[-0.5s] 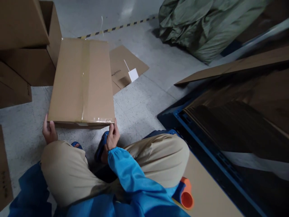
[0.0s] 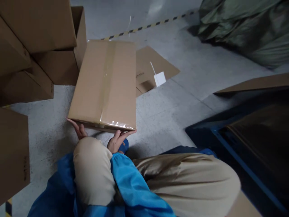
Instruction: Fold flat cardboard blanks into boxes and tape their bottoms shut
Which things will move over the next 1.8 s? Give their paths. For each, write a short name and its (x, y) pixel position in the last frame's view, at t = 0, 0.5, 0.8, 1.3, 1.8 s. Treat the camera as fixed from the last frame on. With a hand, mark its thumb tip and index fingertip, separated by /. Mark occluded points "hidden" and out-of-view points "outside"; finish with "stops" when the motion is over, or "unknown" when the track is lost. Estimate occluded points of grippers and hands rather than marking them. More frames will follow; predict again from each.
cardboard box with taped bottom: (106, 86) (96, 81) (95, 81) (97, 81) (98, 86)
right hand: (119, 131)/(132, 128) (110, 135)/(109, 130) (115, 124)/(122, 108) (108, 128)/(114, 117) (104, 122)/(97, 113)

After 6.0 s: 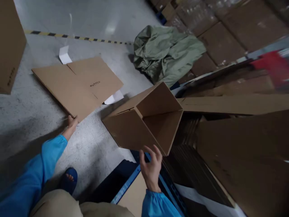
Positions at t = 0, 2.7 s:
cardboard box with taped bottom: (144, 119) (135, 112)

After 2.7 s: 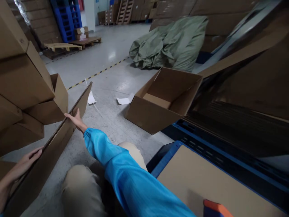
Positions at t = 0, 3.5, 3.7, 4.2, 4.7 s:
printed cardboard box blank: hidden (42, 138) (49, 139) (51, 141) (52, 141)

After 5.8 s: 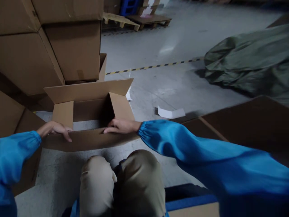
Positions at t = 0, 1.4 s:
left hand: (69, 141)/(75, 141) (85, 121)/(76, 122)
right hand: (101, 132)/(111, 134) (112, 109)/(113, 111)

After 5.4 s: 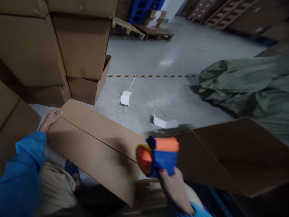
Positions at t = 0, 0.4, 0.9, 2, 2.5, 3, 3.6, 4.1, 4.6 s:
orange and blue tape dispenser: (159, 156) (70, 122) (74, 121) (73, 121) (81, 133) (79, 130) (78, 128) (85, 131) (102, 142)
printed cardboard box blank: (96, 145) (101, 150) (101, 153) (100, 147) (100, 147) (100, 147) (100, 147) (95, 147) (89, 139)
left hand: (66, 111)/(63, 112) (64, 114)/(62, 115) (64, 110)/(70, 117) (56, 103)/(56, 107) (52, 102)/(53, 106) unknown
right hand: (147, 164)/(151, 171) (69, 126)/(76, 129) (71, 126)/(77, 129) (68, 125)/(76, 130) (76, 136)/(84, 142) (73, 131)/(80, 139) (73, 130)/(81, 136) (81, 132)/(87, 136) (97, 143)/(104, 148)

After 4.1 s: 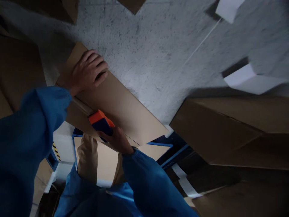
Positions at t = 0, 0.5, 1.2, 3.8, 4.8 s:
orange and blue tape dispenser: (102, 125) (120, 130) (140, 145) (103, 154) (129, 163)
printed cardboard box blank: (108, 102) (102, 95) (94, 90) (106, 101) (106, 101)
left hand: (109, 76)/(113, 73) (111, 96)/(116, 78) (107, 99)/(105, 86) unknown
right hand: (98, 132)/(105, 134) (114, 135)/(120, 137) (138, 152)/(139, 144) (99, 167)/(104, 158) (122, 175)/(131, 185)

